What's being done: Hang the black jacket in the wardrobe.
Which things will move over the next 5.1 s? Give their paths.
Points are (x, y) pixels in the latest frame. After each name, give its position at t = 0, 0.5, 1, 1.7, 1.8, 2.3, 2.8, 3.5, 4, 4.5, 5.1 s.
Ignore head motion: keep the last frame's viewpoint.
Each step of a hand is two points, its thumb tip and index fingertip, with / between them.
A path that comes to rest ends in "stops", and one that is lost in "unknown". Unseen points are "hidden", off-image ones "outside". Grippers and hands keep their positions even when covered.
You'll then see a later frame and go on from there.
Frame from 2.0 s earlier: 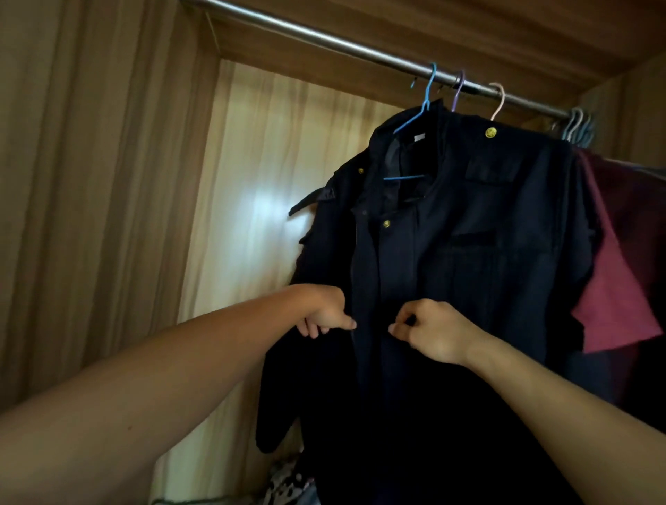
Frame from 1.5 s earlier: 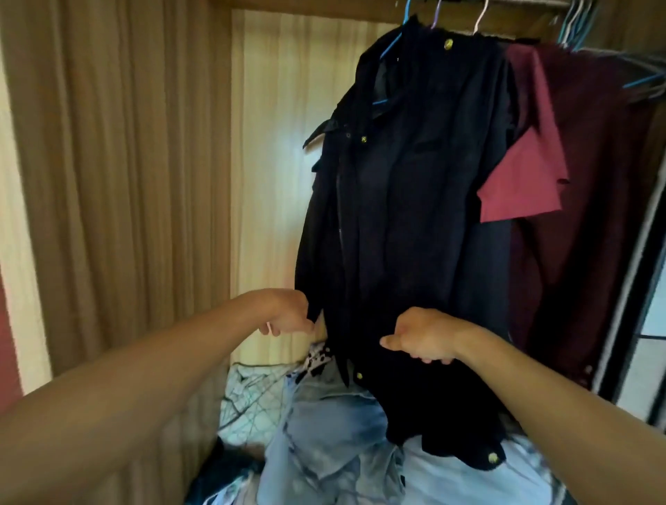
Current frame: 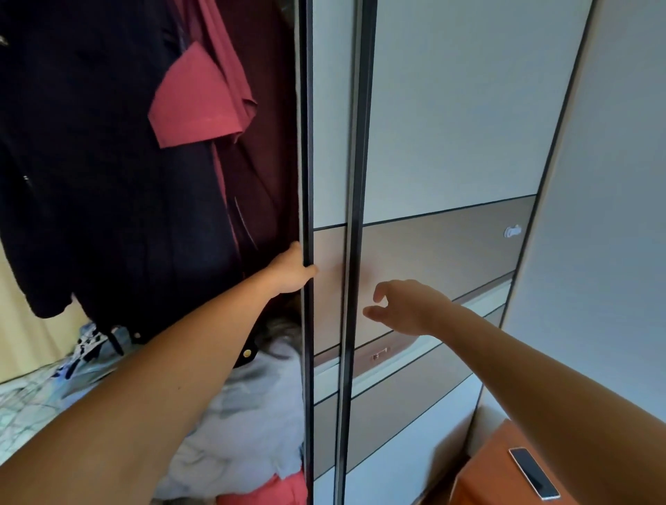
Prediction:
grey and brown sliding wardrobe door: (329, 285) (290, 303) (270, 301) (181, 319) (175, 318) (131, 331) (107, 343) (106, 351) stops
left hand: (316, 267)/(301, 254) (227, 291)/(214, 272) (51, 333)/(27, 300) outside outside outside outside outside (264, 440)/(255, 422) (465, 406)/(454, 377) (499, 293)/(495, 280)
right hand: (364, 307)/(376, 296) (298, 304)/(302, 280) (175, 270)/(167, 181) outside outside outside outside (83, 455)/(115, 404) (395, 471)/(412, 448) (609, 462)/(610, 451) (575, 320)/(580, 316)

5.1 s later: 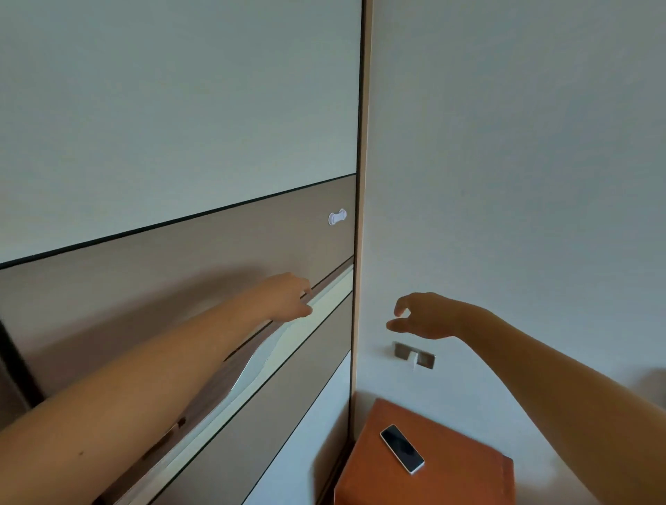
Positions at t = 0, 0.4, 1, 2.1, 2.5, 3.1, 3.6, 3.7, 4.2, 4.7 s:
sliding wardrobe door with white latch: (213, 276) (213, 276) (213, 276) (213, 276) (213, 276) outside hidden hidden outside hidden
left hand: (310, 306)/(308, 287) (324, 259)/(322, 253) (318, 246)/(326, 204) (233, 287)/(238, 238) (160, 348)/(161, 275) outside outside outside outside outside
right hand: (388, 322)/(396, 311) (369, 275)/(380, 275) (333, 218)/(348, 198) (278, 209)/(303, 192) (229, 228)/(256, 215) (74, 283)/(89, 250) (31, 310)/(126, 303) (20, 267)/(103, 255) (100, 275)/(80, 214) (90, 292)/(54, 228)

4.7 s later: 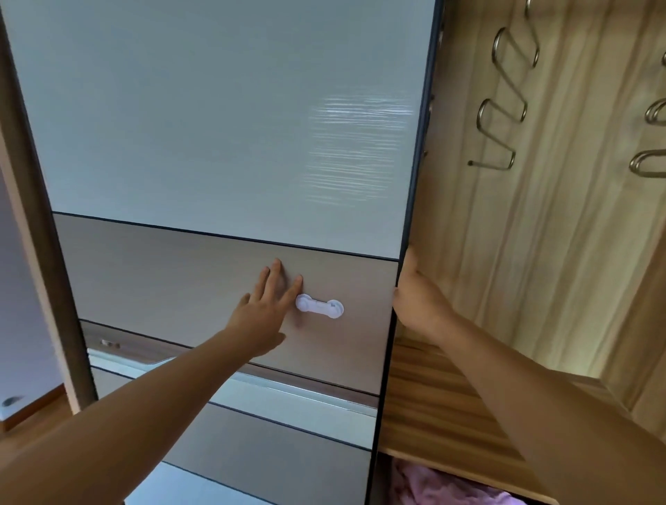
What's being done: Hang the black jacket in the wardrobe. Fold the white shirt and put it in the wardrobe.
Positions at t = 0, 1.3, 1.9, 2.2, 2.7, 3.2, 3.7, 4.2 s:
sliding wardrobe door with white latch: (213, 297) outside hidden hidden hidden hidden hidden hidden
left hand: (288, 334)/(296, 274) outside unknown
right hand: (402, 292)/(409, 247) outside unknown

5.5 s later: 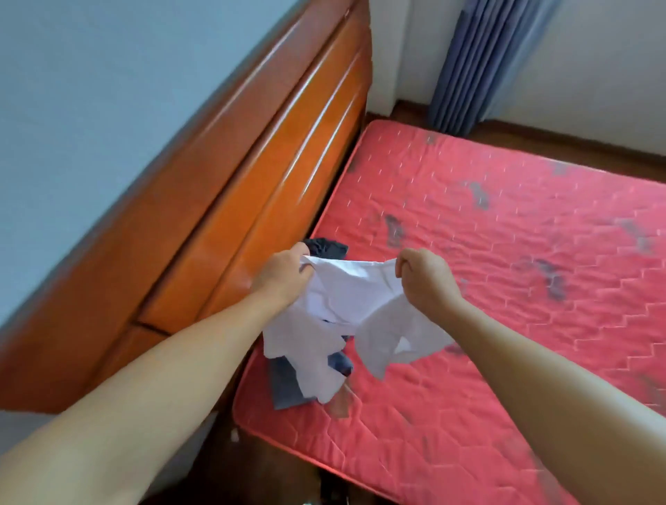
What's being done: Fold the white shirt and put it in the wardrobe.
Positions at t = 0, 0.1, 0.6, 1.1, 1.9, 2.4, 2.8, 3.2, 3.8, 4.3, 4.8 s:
white button-up shirt: (343, 310) (351, 292) (490, 178) (636, 196) outside (645, 382) outside outside outside outside outside
left hand: (305, 263)/(305, 259) (306, 230)/(302, 236) (470, 70)/(452, 64) outside/(663, 33) outside outside outside outside unknown
right hand: (415, 271)/(401, 277) (425, 230)/(415, 239) outside outside unknown

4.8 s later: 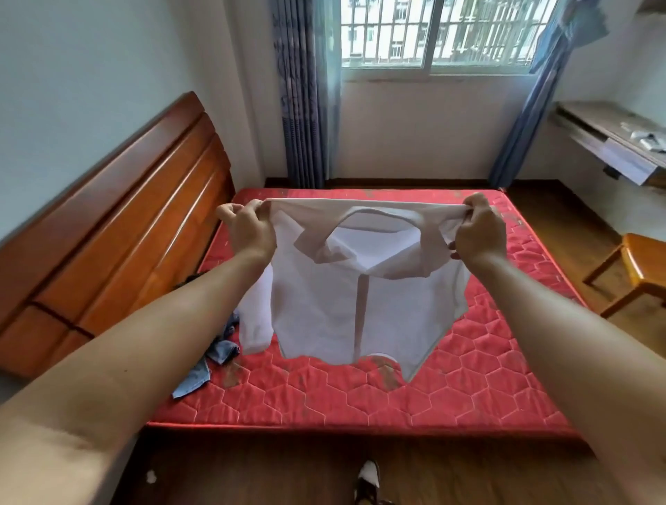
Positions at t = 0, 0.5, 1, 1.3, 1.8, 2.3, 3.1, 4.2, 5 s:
white button-up shirt: (362, 292) (371, 308) (373, 308) (366, 307) (362, 324) (362, 327) (359, 319) (364, 318) (365, 326)
left hand: (266, 203)/(269, 211) (298, 224)/(299, 240) (318, 253)/(319, 260) (319, 248)/(321, 253) (347, 314)/(341, 299) (346, 316)/(340, 301) (291, 336)/(283, 334) (326, 342)/(325, 341) (316, 301)/(317, 304)
right hand: (472, 213)/(460, 208) (447, 227)/(444, 230) (418, 250)/(417, 252) (403, 249)/(402, 251) (372, 311)/(378, 299) (371, 318)/(377, 300) (300, 345)/(305, 345) (348, 362)/(345, 361) (334, 301)/(336, 304)

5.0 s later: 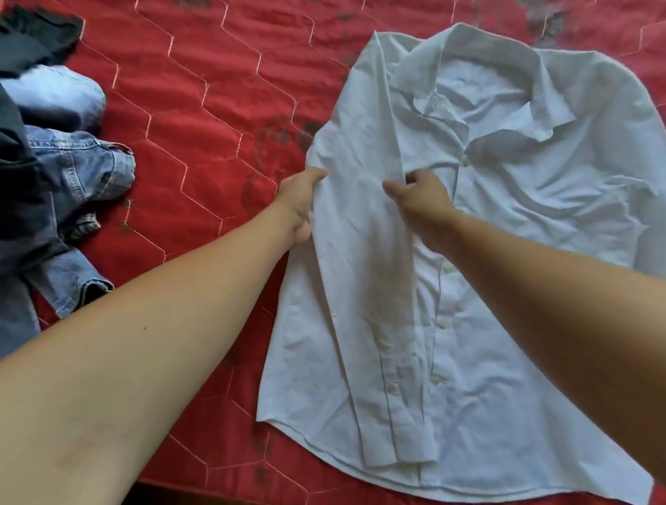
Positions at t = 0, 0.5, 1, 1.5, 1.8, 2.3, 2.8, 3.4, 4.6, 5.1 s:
white button-up shirt: (453, 266) (441, 254) (446, 253) (456, 260) (459, 265) (467, 271) (475, 271) (421, 254) (416, 251) (403, 256)
left hand: (329, 174)/(332, 178) (307, 145)/(305, 141) (323, 246)/(304, 216) (339, 362)/(322, 300) (357, 372)/(360, 334) (453, 365)/(475, 347) (616, 395)/(603, 354) (481, 355)/(488, 342) (485, 296)/(471, 268) (486, 244)/(499, 239)
right hand: (385, 183)/(389, 191) (379, 162)/(375, 159) (375, 284)/(373, 280) (391, 410)/(400, 417) (402, 413)/(408, 382) (623, 414)/(661, 387) outside (531, 377)/(550, 370) (556, 335)/(549, 322) (566, 263)/(605, 222)

